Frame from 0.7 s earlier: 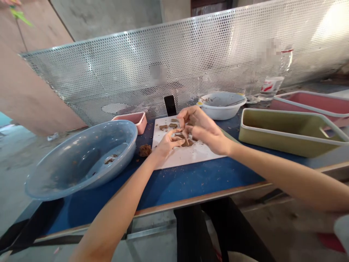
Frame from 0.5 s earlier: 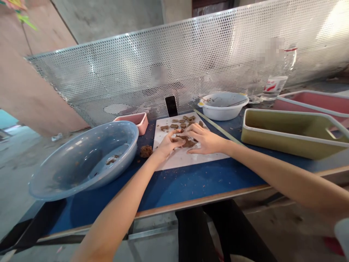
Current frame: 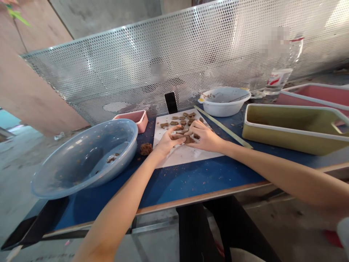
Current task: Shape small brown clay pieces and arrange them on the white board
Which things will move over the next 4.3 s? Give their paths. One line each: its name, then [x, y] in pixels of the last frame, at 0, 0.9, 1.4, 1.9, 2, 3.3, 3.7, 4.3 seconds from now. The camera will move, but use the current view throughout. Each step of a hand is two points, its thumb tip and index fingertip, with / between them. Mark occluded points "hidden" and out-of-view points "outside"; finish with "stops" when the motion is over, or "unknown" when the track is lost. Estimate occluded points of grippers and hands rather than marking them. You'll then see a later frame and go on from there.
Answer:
left hand: [187, 139]/[182, 127] [187, 139]/[183, 128] [189, 143]/[185, 130] [190, 147]/[186, 131] [190, 148]/[186, 131] [186, 136]/[185, 131] stops
right hand: [185, 142]/[185, 136] [187, 143]/[185, 137] [188, 140]/[191, 141] [187, 139]/[191, 141] [186, 140]/[190, 142] [186, 140]/[185, 137] stops

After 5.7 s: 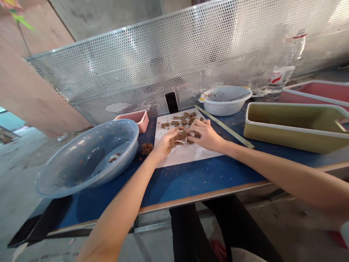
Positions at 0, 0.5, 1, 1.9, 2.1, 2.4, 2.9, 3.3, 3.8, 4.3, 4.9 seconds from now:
left hand: [182, 131]/[184, 130] [185, 136]/[184, 127] [186, 136]/[185, 128] [186, 136]/[186, 130] [186, 136]/[186, 130] [183, 133]/[185, 130] [185, 134]/[186, 128] stops

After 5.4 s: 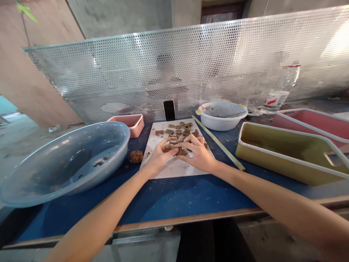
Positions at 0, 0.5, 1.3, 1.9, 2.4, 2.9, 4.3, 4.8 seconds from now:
left hand: [179, 150]/[176, 140] [177, 146]/[181, 141] [177, 147]/[177, 139] [177, 148]/[176, 139] [178, 147]/[177, 139] [177, 146]/[176, 137] [181, 148]/[182, 146] [180, 145]/[180, 153]
right hand: [177, 154]/[174, 147] [179, 152]/[176, 143] [176, 155]/[176, 144] [177, 154]/[176, 145] [178, 153]/[177, 145] [178, 151]/[177, 143] [177, 153]/[181, 143] [178, 154]/[179, 146]

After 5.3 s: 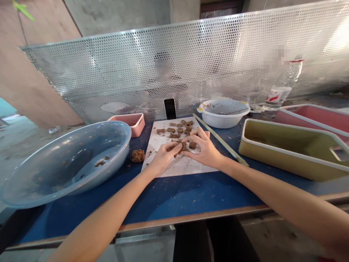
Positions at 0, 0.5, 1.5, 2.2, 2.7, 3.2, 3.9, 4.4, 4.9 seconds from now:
small brown clay lump: [170, 148] [170, 148] [171, 150] [167, 146] [163, 141] [158, 139] [159, 139] [161, 140] [161, 141]
left hand: [184, 145]/[181, 153] [184, 146]/[181, 154] [186, 150]/[183, 155] [177, 141]/[175, 149] [170, 137]/[167, 147] [165, 135]/[163, 144] [165, 135]/[164, 144] [167, 136]/[165, 145] [168, 137]/[166, 146]
right hand: [181, 151]/[182, 141] [181, 156]/[180, 142] [180, 158]/[180, 144] [179, 135]/[180, 132] unknown

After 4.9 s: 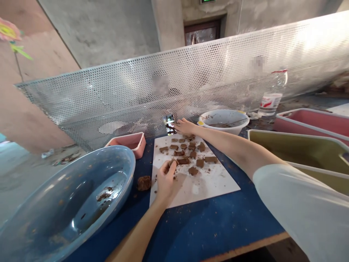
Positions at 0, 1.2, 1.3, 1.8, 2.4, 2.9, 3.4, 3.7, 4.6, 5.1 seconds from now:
small brown clay lump: [169, 166] [178, 172] [179, 172] [183, 172] [181, 174] stops
left hand: [176, 161]/[175, 170] [187, 165]/[183, 177] [190, 167]/[185, 178] [195, 171]/[191, 177] [194, 171]/[192, 177] [195, 172]/[193, 177] [193, 172]/[189, 179] [194, 172]/[193, 178] stops
right hand: [177, 133]/[174, 128] [186, 176]/[181, 165] [187, 182]/[179, 166] [187, 175]/[188, 167] [190, 172]/[190, 167] [191, 175]/[190, 169] [190, 180]/[186, 167] [190, 176]/[190, 169] [191, 181]/[186, 169] [190, 181]/[187, 167]

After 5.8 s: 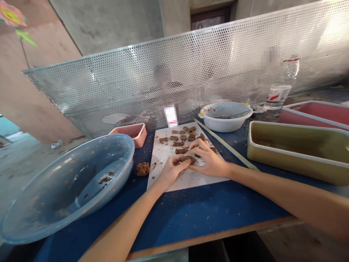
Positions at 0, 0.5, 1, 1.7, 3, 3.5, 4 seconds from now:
left hand: [192, 160]/[191, 163] [192, 160]/[192, 162] [190, 158]/[187, 163] [192, 160]/[188, 166] [180, 153]/[176, 163] stops
right hand: [188, 163]/[186, 157] [188, 164]/[184, 156] [188, 163]/[183, 154] [188, 164]/[186, 156] [167, 114]/[172, 112] unknown

